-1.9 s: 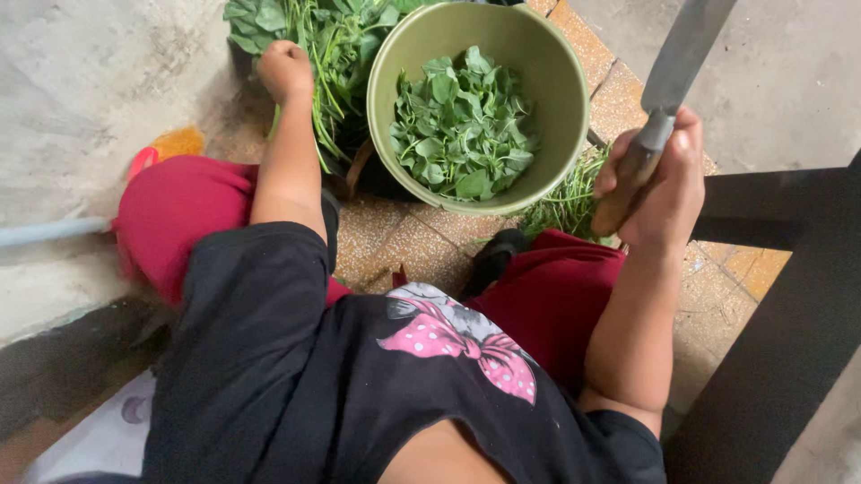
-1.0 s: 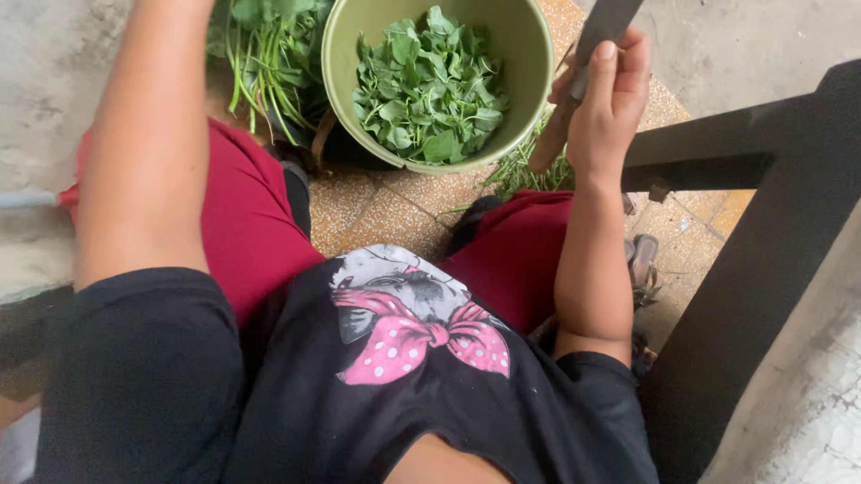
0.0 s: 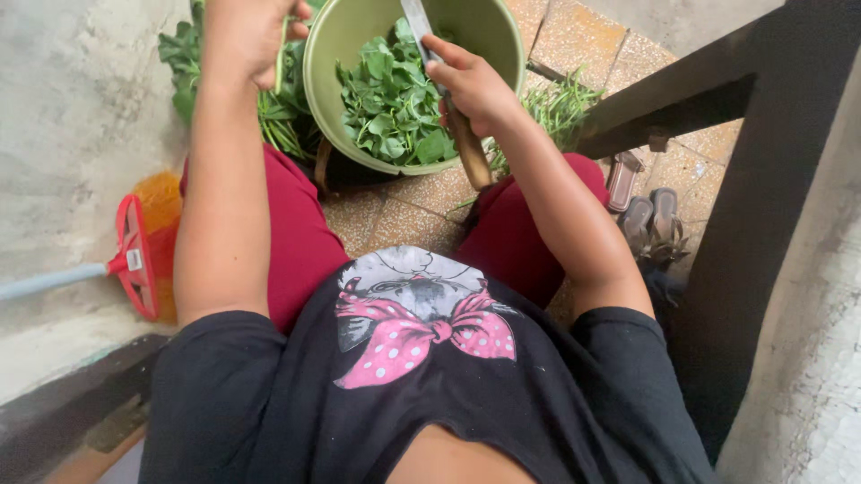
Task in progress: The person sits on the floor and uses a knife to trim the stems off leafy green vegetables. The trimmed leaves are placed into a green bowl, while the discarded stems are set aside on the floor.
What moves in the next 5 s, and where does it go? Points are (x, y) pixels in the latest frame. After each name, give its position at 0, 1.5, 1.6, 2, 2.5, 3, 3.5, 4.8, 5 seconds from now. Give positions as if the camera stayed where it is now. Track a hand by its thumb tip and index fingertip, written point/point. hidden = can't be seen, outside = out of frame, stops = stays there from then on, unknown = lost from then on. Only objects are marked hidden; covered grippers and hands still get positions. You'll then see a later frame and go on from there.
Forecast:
knife with wooden handle: (435, 70) outside outside outside outside outside (506, 52) (579, 25) (444, 79)
leafy green stalk: (281, 47) outside outside outside (444, 2) (446, 13) (456, 7) (364, 14) (365, 5)
left hand: outside outside outside (375, 20)/outside (381, 38)/(395, 20) (384, 49)/(398, 32) (409, 30)/(414, 21) outside outside
right hand: (426, 65)/(419, 34) outside outside outside outside (491, 5)/outside (501, 11)/outside (563, 41)/outside (441, 89)/(436, 55)

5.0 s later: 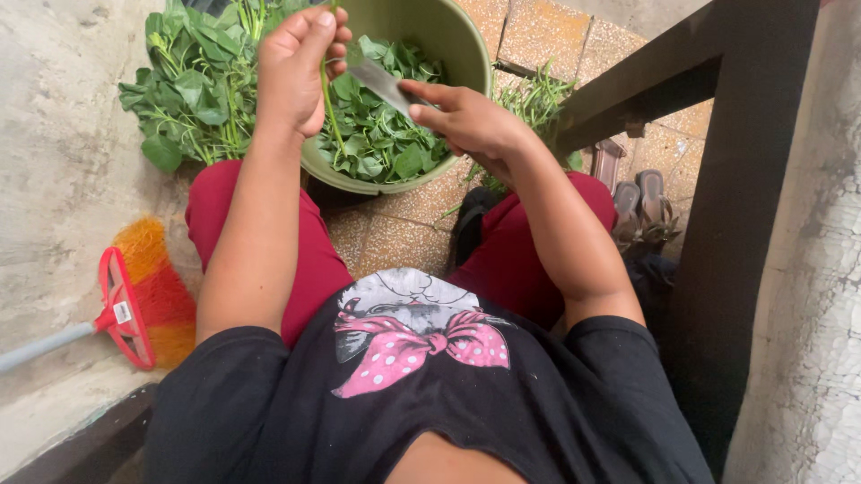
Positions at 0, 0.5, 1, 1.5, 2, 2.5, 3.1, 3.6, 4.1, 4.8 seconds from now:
knife with wooden handle: (414, 105) (410, 72) (402, 69) (393, 65) (437, 15) (430, 23) (419, 35) (426, 35) (457, 35) (591, 48)
leafy green stalk: (327, 47) (365, 41) (355, 35) (350, 45) (297, 45) (385, 54) (383, 34) (406, 68) (427, 64) (362, 42)
left hand: (328, 18)/(340, 18) (345, 66)/(361, 68) (338, 63)/(352, 68) (306, 69)/(308, 59) (296, 33)/(302, 26) (338, 33)/(341, 34) (363, 42)/(363, 31) (398, 72)/(404, 49) (407, 74)/(407, 62) (353, 33)/(362, 40)
right hand: (412, 116)/(404, 82) (396, 14)/(388, 18) (388, 13)/(374, 3) (370, 15)/(380, 48) (446, 76)/outside (367, 58)/outside (408, 27)/outside (423, 59)/(431, 3) (459, 57)/outside (549, 27)/(577, 3)

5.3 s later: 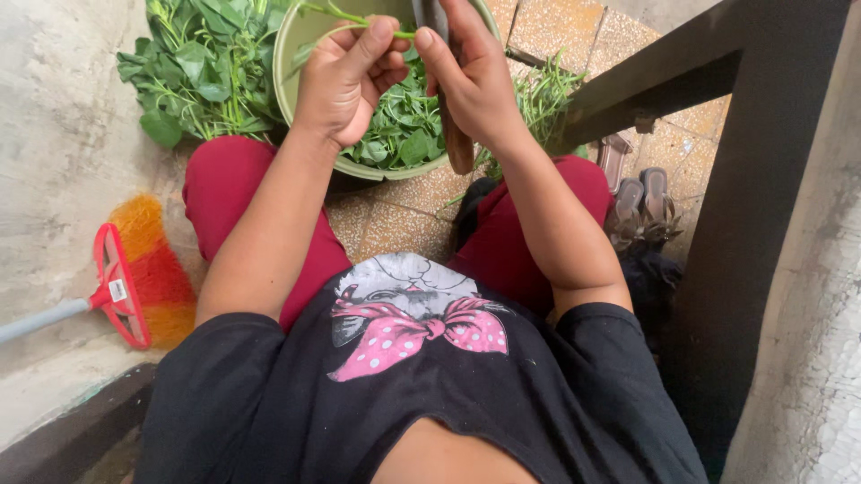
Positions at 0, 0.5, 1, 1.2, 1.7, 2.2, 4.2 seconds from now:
knife with wooden handle: (439, 47) (446, 39) (451, 31) (519, 33) (664, 52) (434, 69) (455, 93)
leafy green stalk: (361, 23) (364, 36) (420, 49) (384, 24) (354, 40) (448, 29) hidden
left hand: (375, 30)/(385, 34) (403, 43)/(405, 20) (408, 49)/(405, 34) (391, 36)/(387, 41) (380, 25)/(383, 33) (402, 66)/(405, 54) unknown
right hand: (421, 39)/outside (433, 28)/outside (442, 41)/outside (505, 45)/outside (636, 45)/(668, 8) (417, 46)/(408, 14) (423, 18)/(424, 13)

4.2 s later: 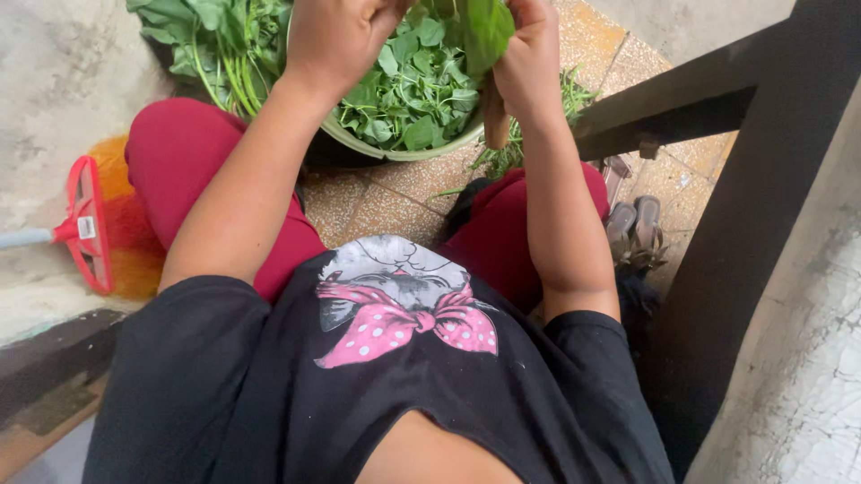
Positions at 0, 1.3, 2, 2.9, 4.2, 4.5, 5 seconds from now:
knife with wooden handle: (494, 87) hidden (459, 66) (493, 57) (577, 72) (516, 60) (494, 24)
leafy green stalk: (478, 24) hidden (446, 13) (453, 79) (524, 72) (482, 48) (465, 44)
right hand: (475, 5)/(476, 1) (505, 54)/(530, 1) (441, 16)/(436, 24) (459, 41)/outside (563, 26)/(576, 24) (492, 25)/(507, 18) (481, 21)/outside

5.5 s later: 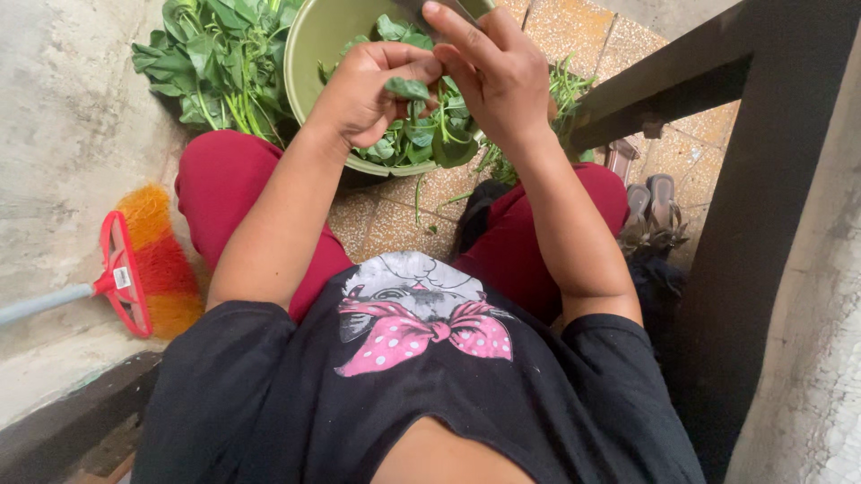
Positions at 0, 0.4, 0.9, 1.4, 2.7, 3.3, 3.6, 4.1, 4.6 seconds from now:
knife with wooden handle: (451, 20) (423, 50) (638, 41) (458, 87) (434, 49) (449, 56) (441, 40) (442, 27) (444, 13)
leafy green stalk: (420, 91) (414, 77) (371, 14) outside hidden hidden hidden hidden hidden
thick leafy green stalk: hidden hidden hidden hidden hidden (198, 57) (200, 14) (195, 11) (245, 9)
left hand: (429, 65)/(438, 62) (415, 40)/(425, 41) (352, 0)/outside (359, 2)/outside (223, 75)/(219, 68) (206, 67)/(209, 72) (226, 49)/(227, 49) (209, 32)/(228, 28) unknown
right hand: (440, 51)/(438, 7) (442, 94)/(436, 61) (600, 38)/(641, 4) (454, 103)/(458, 62) (429, 71)/(421, 42) (443, 82)/(434, 47) (435, 71)/(425, 31) (429, 55)/(424, 6) (416, 24)/outside

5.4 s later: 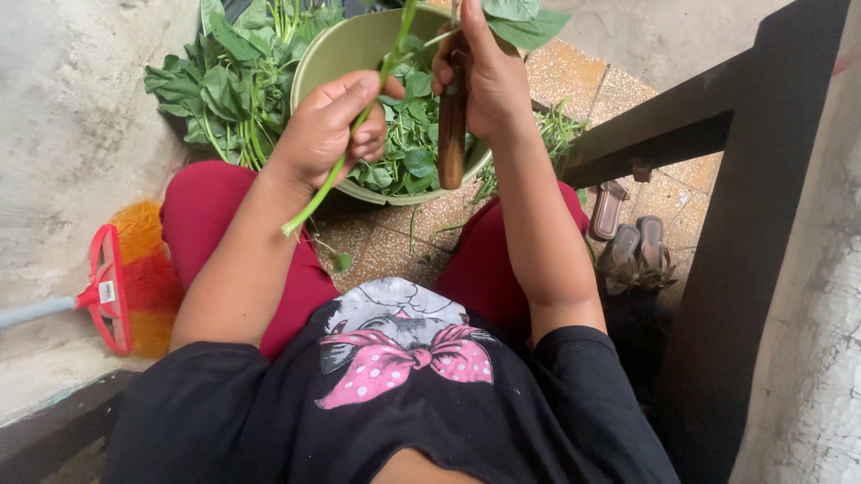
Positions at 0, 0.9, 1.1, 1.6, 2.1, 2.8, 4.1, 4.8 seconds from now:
knife with wooden handle: (455, 70) (417, 111) (418, 111) (410, 132) (443, 99) (479, 89) (459, 54) (458, 87)
thick leafy green stalk: (390, 67) (389, 68) (391, 64) (382, 57) (421, 77) (443, 58) (343, 81) (435, 84)
left hand: (371, 76)/(396, 95) (377, 78)/(392, 103) (377, 80)/(392, 104) (371, 72)/(383, 86) (383, 96)/(380, 84) (328, 64)/(330, 50) (316, 52)/(326, 48) (361, 75)/(356, 53)
right hand: (471, 3)/(451, 37) (397, 63)/(387, 27) (405, 59)/(393, 24) (407, 62)/(384, 65) (434, 44)/(427, 42) (490, 34)/(474, 70) (417, 81)/(464, 7) (447, 81)/(458, 28)

